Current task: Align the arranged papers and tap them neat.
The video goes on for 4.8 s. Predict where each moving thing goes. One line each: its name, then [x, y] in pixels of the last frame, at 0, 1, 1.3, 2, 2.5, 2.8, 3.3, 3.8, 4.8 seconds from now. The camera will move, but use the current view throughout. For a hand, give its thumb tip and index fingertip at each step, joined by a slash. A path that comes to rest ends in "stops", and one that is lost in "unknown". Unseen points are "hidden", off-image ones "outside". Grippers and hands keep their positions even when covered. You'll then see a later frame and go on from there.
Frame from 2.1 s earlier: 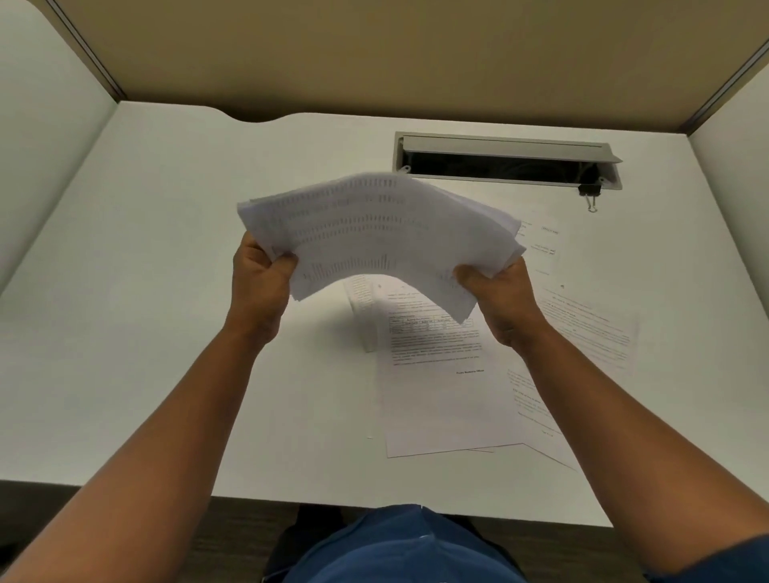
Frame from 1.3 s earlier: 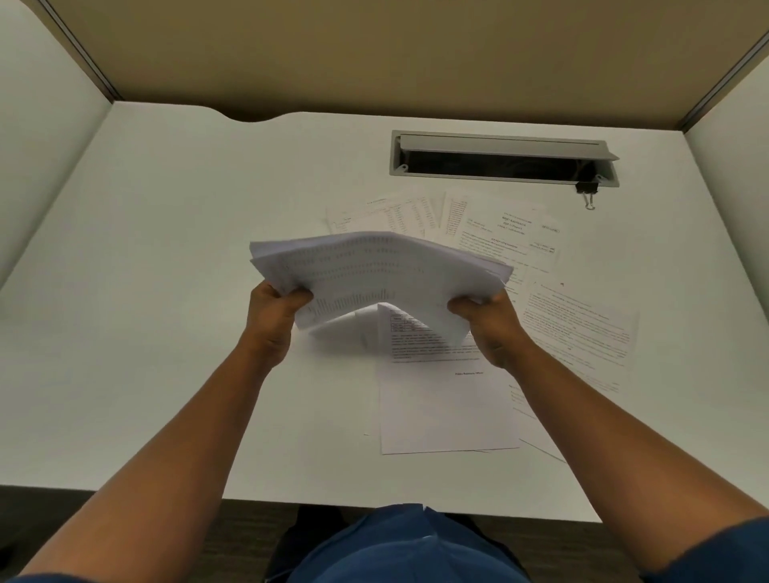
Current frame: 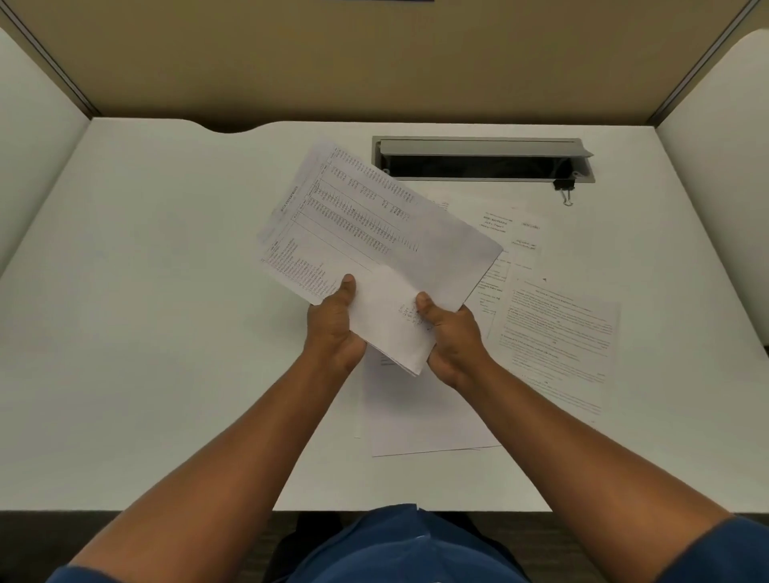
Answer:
stack of printed papers: [375, 255] [380, 360] [375, 358] [328, 309] [384, 322] [392, 315] [399, 323] [416, 326] [393, 302]
printed sheets with small table: [421, 400] [474, 366] [472, 357] [452, 290] [399, 314] [402, 313] [413, 326] [455, 329] [414, 278]
sheet of dense printed text: [553, 353] [553, 353] [553, 353] [553, 353] [553, 353] [553, 353] [553, 353] [560, 371] [507, 274]
left hand: [362, 283]/[348, 271] [351, 353]/[345, 342] [346, 352]/[339, 340] [303, 306]/[301, 293] [354, 306]/[363, 310] [324, 267]/[362, 275] [366, 327]/[368, 306] [385, 326]/[387, 306] [361, 304]/[364, 285]
right hand: [414, 299]/[419, 286] [446, 344]/[484, 319] [458, 315]/[465, 308] [486, 255]/[483, 255] [436, 274]/[444, 262] [434, 280]/[457, 254] [475, 287]/[497, 276] [560, 356]/[622, 356] [534, 271]/[543, 256]

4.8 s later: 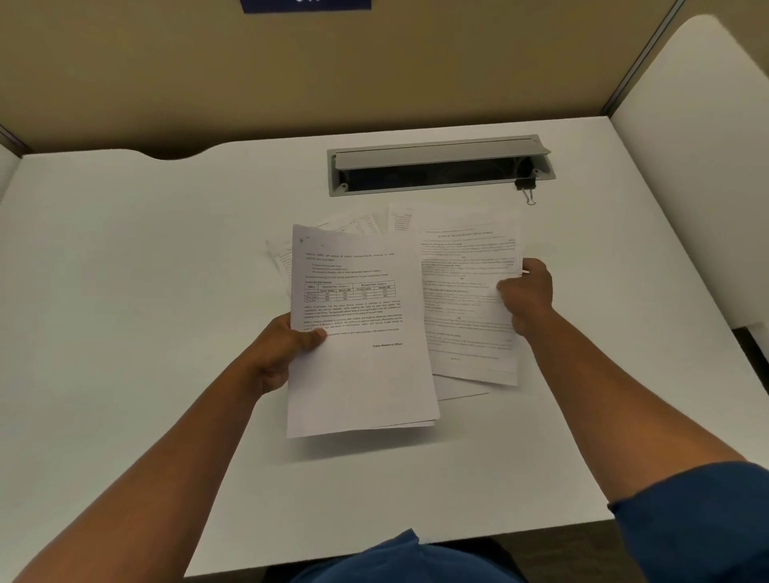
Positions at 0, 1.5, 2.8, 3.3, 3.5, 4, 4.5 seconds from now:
stack of printed papers: [361, 328] [324, 312] [343, 308] [307, 254] [323, 259] [333, 279] [336, 332]
printed sheets with small table: [361, 328] [324, 312] hidden hidden hidden hidden hidden
sheet of dense printed text: [469, 297] [467, 261] [341, 311] [304, 257] [319, 261] [329, 282] [332, 335]
left hand: [327, 335]/[328, 313] [291, 320]/[292, 298] [310, 327]/[311, 300] [306, 298]/[287, 268] [297, 305]/[278, 274] [247, 299]/[238, 273] [276, 310]/[254, 307]
right hand: [502, 280]/[510, 264] [509, 248]/[505, 243] [397, 289]/[407, 264] [367, 319]/[368, 286] [385, 317]/[387, 283] [418, 299]/[416, 270] [410, 330]/[407, 310]

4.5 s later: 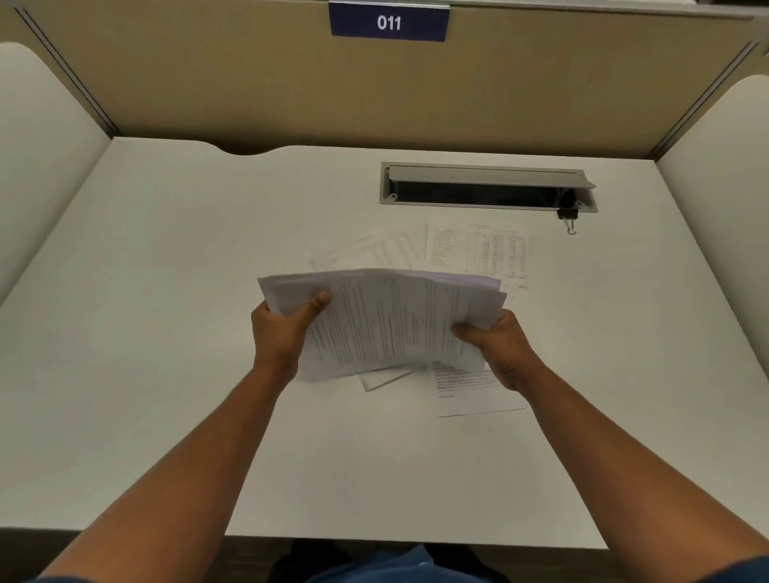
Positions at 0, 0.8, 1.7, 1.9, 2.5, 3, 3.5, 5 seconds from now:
stack of printed papers: [382, 321] [383, 312] [379, 312] [381, 322] [401, 301] [381, 291] [334, 311] [358, 338]
sheet of dense printed text: [382, 321] [383, 312] [379, 312] [381, 322] [401, 301] [381, 291] [334, 311] hidden
ledger sheet with handwritten notes: [478, 258] [478, 258] [478, 258] [478, 258] [478, 258] [478, 258] [478, 258] [352, 328]
left hand: [333, 292]/[311, 288] [262, 289]/[291, 289] [267, 302]/[300, 302] [268, 309]/[296, 311] [243, 281]/[320, 299] [368, 305]/[362, 288] [303, 318]/[301, 303] [295, 291]/[328, 298]
right hand: [451, 328]/[450, 311] [448, 333]/[446, 302] [449, 341]/[444, 311] [437, 351]/[441, 317] [457, 312]/[457, 301] [421, 320]/[424, 310] [448, 357]/[461, 309] [390, 383]/[351, 369]

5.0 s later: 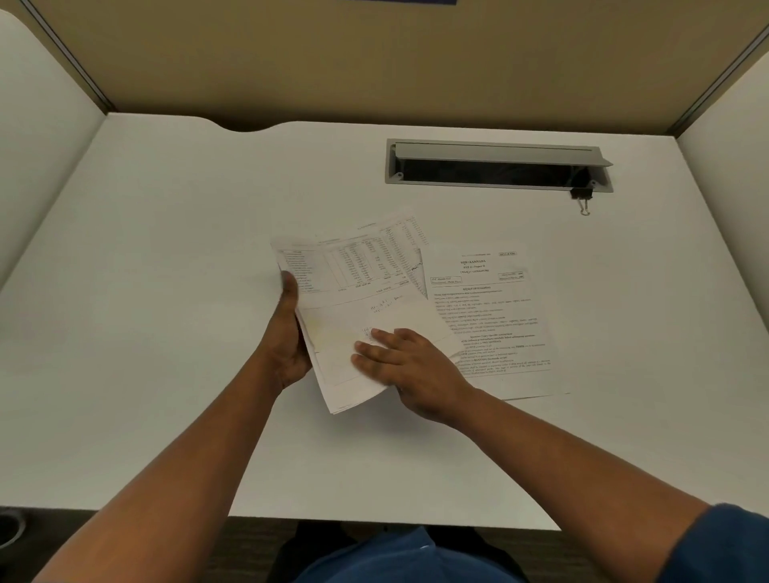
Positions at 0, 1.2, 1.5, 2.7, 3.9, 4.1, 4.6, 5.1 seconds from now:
stack of printed papers: [364, 322] [356, 303] [367, 296] [369, 305] [352, 289] [357, 296] [365, 309] [372, 314]
ledger sheet with handwritten notes: [364, 315] [362, 291] [370, 288] hidden hidden hidden hidden hidden
exam paper with boxed heading: [490, 322] [483, 291] [481, 266] [369, 302] [352, 285] [357, 293] [365, 308] [372, 314]
sheets with columns of figures: [406, 243] hidden hidden hidden [421, 245] [420, 257] hidden hidden
left hand: [299, 274]/[333, 281] [322, 309]/[326, 285] [331, 304]/[332, 280] [335, 307]/[338, 291] [320, 300]/[323, 280] [324, 304]/[323, 284] [332, 311]/[320, 287] [341, 321]/[349, 301]
right hand: [397, 368]/[357, 353] [533, 287]/[523, 279] [520, 264]/[510, 254] [401, 286]/[421, 247] [413, 277]/[403, 276] [410, 294]/[398, 286] [408, 328]/[407, 298] [428, 298]/[414, 293]

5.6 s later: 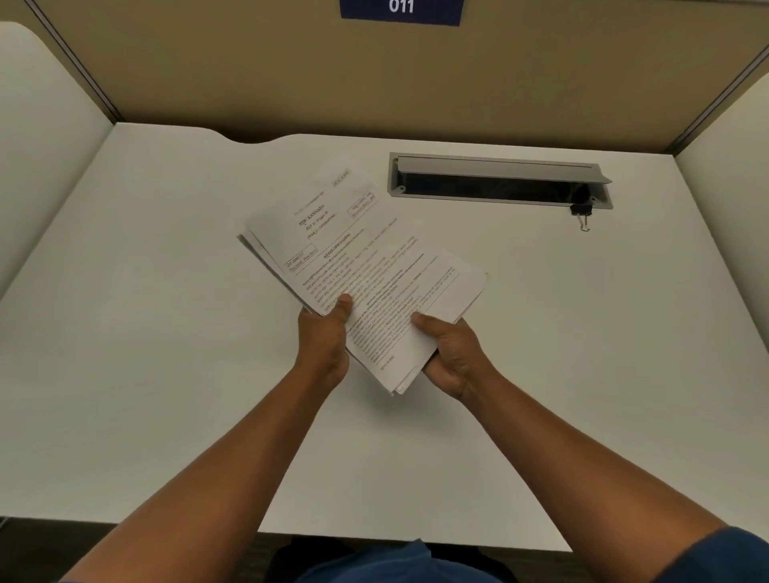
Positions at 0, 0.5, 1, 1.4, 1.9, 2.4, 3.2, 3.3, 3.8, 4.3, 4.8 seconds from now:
stack of printed papers: [364, 274] [359, 259] [390, 252] [388, 254] [384, 269] [382, 277] [385, 276] [389, 274] [394, 305] [397, 313] [397, 278]
exam paper with boxed heading: [364, 274] [359, 259] [390, 252] [388, 254] [384, 269] [382, 277] [385, 276] [389, 274] [394, 305] [397, 313] [397, 278]
left hand: [353, 299]/[341, 278] [354, 290]/[334, 269] [297, 279]/[295, 255] [310, 270]/[307, 246] [315, 255]/[309, 257] [302, 233]/[275, 239] [329, 281]/[307, 251] [327, 285]/[322, 263] [317, 290]/[321, 266] [338, 328]/[344, 306] [340, 289]/[332, 266]
right hand: [407, 321]/[409, 295] [401, 312]/[409, 286] [444, 301]/[443, 271] [449, 284]/[450, 263] [445, 305]/[447, 278] [451, 314]/[446, 283] [451, 301]/[451, 279] [452, 298]/[452, 279] [463, 304]/[457, 280] [457, 323]/[449, 300] [458, 308]/[457, 276]

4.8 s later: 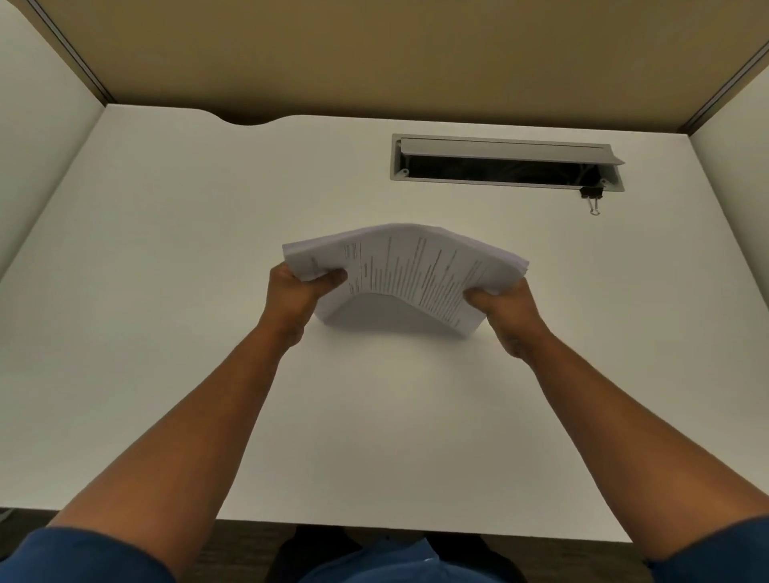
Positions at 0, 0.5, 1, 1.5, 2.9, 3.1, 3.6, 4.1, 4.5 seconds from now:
left hand: [343, 277]/[334, 252] [354, 293]/[348, 263] [346, 287]/[342, 259] [345, 303]/[342, 272] [316, 261]/[319, 255] [328, 259]/[304, 244] [299, 247]/[304, 250] [321, 250]/[319, 229] [332, 279]/[337, 252]
right hand: [466, 295]/[465, 263] [467, 306]/[467, 272] [464, 298]/[467, 265] [461, 311]/[455, 282] [475, 308]/[470, 291] [468, 316]/[468, 308] [468, 309]/[461, 297] [477, 272]/[474, 244] [478, 297]/[478, 264]

